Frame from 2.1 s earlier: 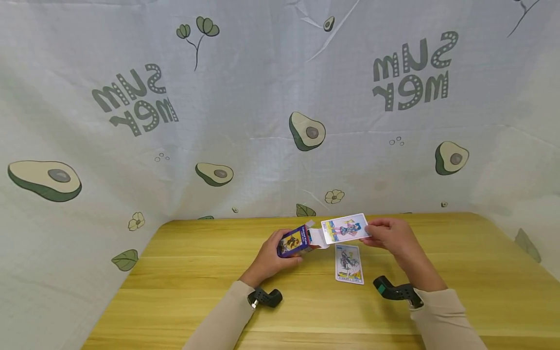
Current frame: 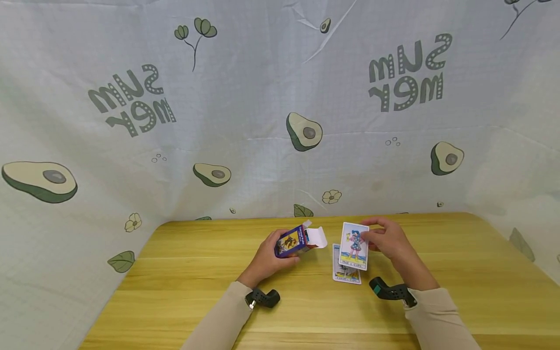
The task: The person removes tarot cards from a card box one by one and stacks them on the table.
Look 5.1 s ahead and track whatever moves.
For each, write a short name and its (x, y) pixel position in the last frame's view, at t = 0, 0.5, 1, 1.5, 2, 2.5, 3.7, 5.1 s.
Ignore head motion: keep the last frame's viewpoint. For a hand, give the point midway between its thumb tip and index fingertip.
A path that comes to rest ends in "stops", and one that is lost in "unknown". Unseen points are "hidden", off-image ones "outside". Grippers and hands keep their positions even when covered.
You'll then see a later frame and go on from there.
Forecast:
tarot card with blue and pink figure: (353, 246) (352, 252) (348, 257) (347, 258) (347, 260) (347, 261) (347, 263) (345, 266)
right hand: (373, 231) (370, 237) (364, 242) (364, 244) (364, 246) (364, 248) (363, 251) (357, 238)

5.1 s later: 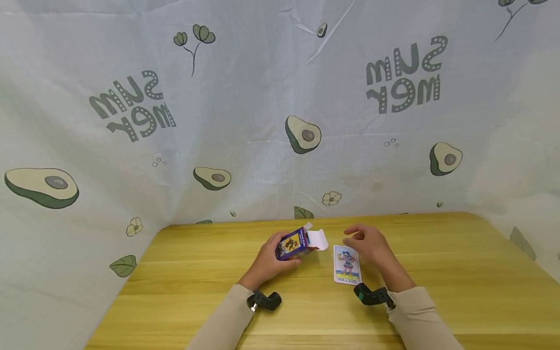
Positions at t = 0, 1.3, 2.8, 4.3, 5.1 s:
right hand: (357, 239) (334, 230) (324, 244) (326, 245) (332, 241)

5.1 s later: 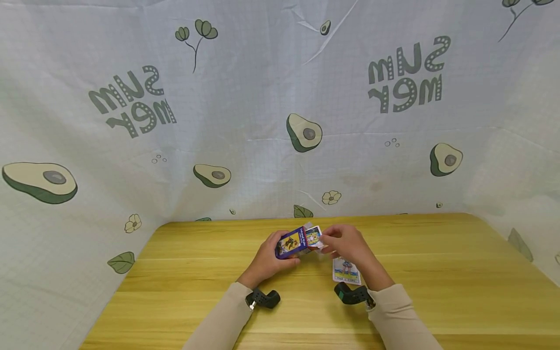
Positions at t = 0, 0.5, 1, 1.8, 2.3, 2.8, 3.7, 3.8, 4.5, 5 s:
tarot card with blue-robed priestess: (312, 235) (315, 234) (316, 234) (320, 234) (323, 233) (328, 232) (342, 230) (342, 230) (351, 239) (356, 244)
right hand: (331, 239) (334, 237) (338, 234) (345, 232) (352, 232) (359, 230) (373, 228) stops

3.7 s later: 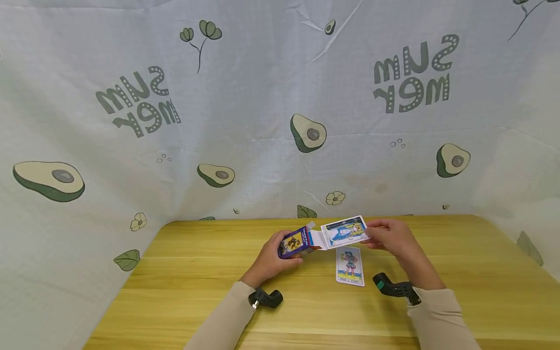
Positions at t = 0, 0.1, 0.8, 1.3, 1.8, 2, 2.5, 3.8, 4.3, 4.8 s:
tarot card with blue-robed priestess: (346, 231) (346, 231) (355, 240) (359, 245) (358, 251) (355, 253) (353, 259) (351, 262) stops
right hand: (377, 230) (378, 230) (382, 230) (381, 232) (375, 236) (373, 238) (370, 243) (369, 248) stops

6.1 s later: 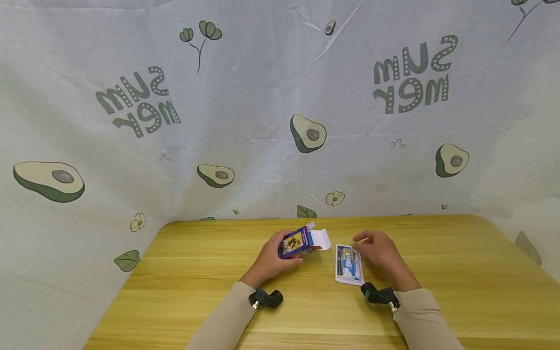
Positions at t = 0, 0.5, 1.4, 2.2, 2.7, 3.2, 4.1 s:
right hand: (366, 245) (359, 237) (341, 235) (329, 243) (328, 247) (330, 244) (341, 236)

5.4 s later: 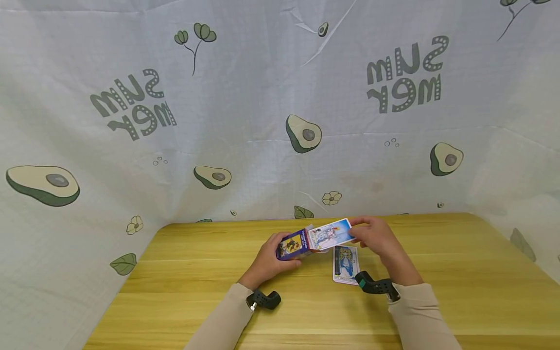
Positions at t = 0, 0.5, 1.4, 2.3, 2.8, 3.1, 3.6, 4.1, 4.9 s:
tarot card with white-robed figure and blue sky: (332, 234) (336, 234) (351, 234) (355, 244) (354, 250) (351, 253) (348, 259) stops
right hand: (360, 229) (365, 228) (378, 226) (374, 231) (369, 236) (368, 241) (364, 244) stops

